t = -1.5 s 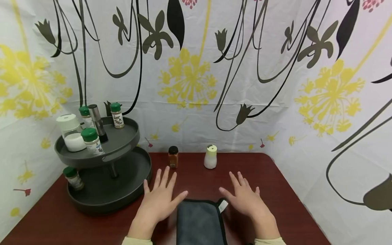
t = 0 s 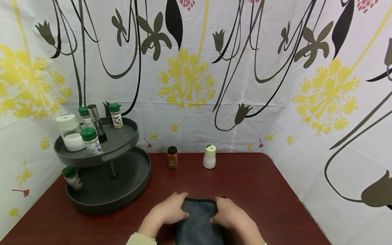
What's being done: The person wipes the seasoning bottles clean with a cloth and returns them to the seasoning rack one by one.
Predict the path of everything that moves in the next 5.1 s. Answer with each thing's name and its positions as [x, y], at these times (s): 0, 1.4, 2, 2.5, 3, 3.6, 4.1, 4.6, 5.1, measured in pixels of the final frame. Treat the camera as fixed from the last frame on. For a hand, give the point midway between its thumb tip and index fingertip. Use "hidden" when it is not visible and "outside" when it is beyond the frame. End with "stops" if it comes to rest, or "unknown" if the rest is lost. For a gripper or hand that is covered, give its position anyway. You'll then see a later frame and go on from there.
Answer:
dark gray cloth: [199, 221] [204, 191] [218, 187] [226, 185] [235, 188] [236, 190] [241, 191] [248, 192] [244, 191]
left hand: [193, 206] [191, 172] [204, 178] [198, 176] [204, 168] [216, 153] [225, 153] [218, 153] [212, 161]
right hand: [214, 210] [223, 185] [232, 171] [244, 170] [253, 173] [254, 174] [258, 176] [265, 177] [261, 177]

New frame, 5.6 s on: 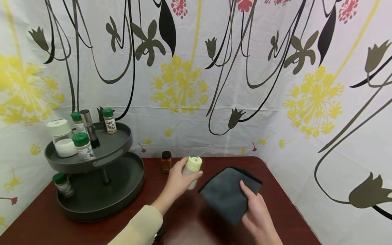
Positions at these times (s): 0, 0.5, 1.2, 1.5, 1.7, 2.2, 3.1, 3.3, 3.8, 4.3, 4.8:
dark gray cloth: [228, 193] [214, 185] [204, 183] [199, 184] [201, 181] [200, 185] [206, 177] [205, 178] [202, 175] stops
white shaker with pale yellow lid: [192, 172] [188, 188] [188, 204] [185, 202] [191, 205] [190, 202] [192, 198] [190, 196] stops
left hand: [201, 165] [203, 179] [202, 195] [199, 193] [202, 196] [202, 194] [201, 192] stops
right hand: [244, 178] [222, 176] [203, 187] [198, 188] [199, 187] [198, 186] [203, 184] [203, 188] [198, 181] stops

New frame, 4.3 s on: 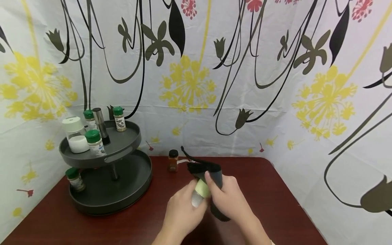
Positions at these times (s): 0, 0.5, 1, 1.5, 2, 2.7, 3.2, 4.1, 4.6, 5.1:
dark gray cloth: [209, 171] [209, 172] [208, 176] [209, 176] [211, 176] [211, 179] [210, 190] [203, 193] [208, 186] [211, 177]
white shaker with pale yellow lid: [199, 193] [198, 193] [193, 190] [194, 190] [194, 190] [192, 183] [191, 183] [186, 184] [188, 186] [193, 189]
left hand: [208, 189] [208, 189] [204, 184] [205, 185] [206, 184] [200, 173] [197, 171] [190, 170] [194, 176] [198, 178]
right hand: [209, 181] [208, 182] [205, 184] [204, 181] [207, 182] [204, 184] [205, 188] [200, 188] [201, 191] [207, 178]

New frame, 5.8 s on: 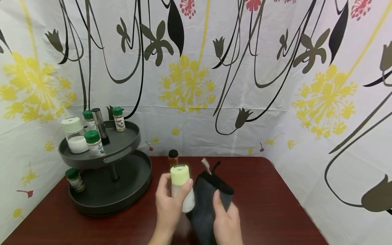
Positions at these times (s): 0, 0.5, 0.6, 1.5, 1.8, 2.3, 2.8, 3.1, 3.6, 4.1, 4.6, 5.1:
dark gray cloth: [208, 197] [208, 181] [206, 187] [208, 188] [201, 208] [210, 187] [204, 202] [209, 180] [204, 209] [217, 183] [202, 193] [211, 182]
white shaker with pale yellow lid: [183, 188] [189, 185] [187, 185] [190, 189] [189, 190] [190, 189] [193, 189] [192, 188] [194, 192] [193, 194] [187, 189] [194, 193]
left hand: [190, 177] [199, 178] [196, 176] [197, 176] [193, 174] [195, 174] [198, 174] [200, 177] [200, 177] [197, 178] [191, 175] [202, 183]
right hand: [215, 189] [202, 183] [199, 188] [203, 186] [202, 189] [205, 186] [206, 179] [206, 180] [206, 187] [225, 167] [201, 194] [209, 181]

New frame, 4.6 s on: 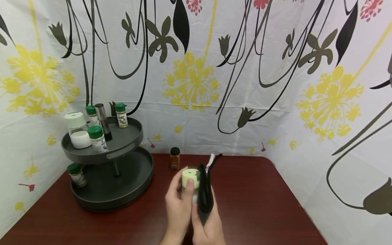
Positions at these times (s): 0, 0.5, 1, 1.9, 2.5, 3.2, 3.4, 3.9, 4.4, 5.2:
dark gray cloth: [205, 191] [215, 180] [208, 201] [210, 192] [206, 200] [198, 194] [213, 176] [199, 192] [198, 180] [212, 162]
white shaker with pale yellow lid: [190, 186] [197, 191] [191, 188] [194, 188] [190, 183] [188, 180] [197, 184] [189, 176] [188, 178] [193, 172]
left hand: [194, 173] [205, 181] [196, 173] [199, 173] [195, 166] [191, 165] [201, 168] [192, 165] [194, 171] [194, 156]
right hand: [204, 192] [212, 179] [207, 200] [209, 188] [204, 196] [201, 188] [213, 168] [200, 189] [199, 178] [223, 154]

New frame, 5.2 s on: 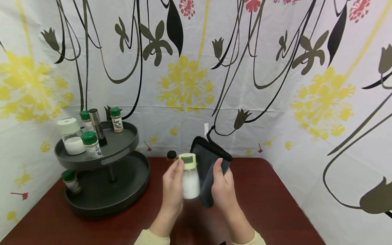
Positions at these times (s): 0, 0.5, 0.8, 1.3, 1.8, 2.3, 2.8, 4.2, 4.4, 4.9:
dark gray cloth: [208, 165] [191, 166] [192, 174] [205, 163] [203, 162] [197, 176] [201, 171] [204, 165] [203, 169] [202, 161]
white shaker with pale yellow lid: [189, 176] [178, 167] [177, 172] [190, 168] [189, 170] [185, 168] [186, 168] [190, 170] stops
left hand: [190, 159] [183, 159] [180, 158] [196, 161] [195, 163] [189, 160] [191, 160] [198, 163] stops
right hand: [218, 157] [191, 166] [190, 168] [203, 162] [203, 160] [197, 165] [197, 165] [204, 161] [197, 170] [202, 158]

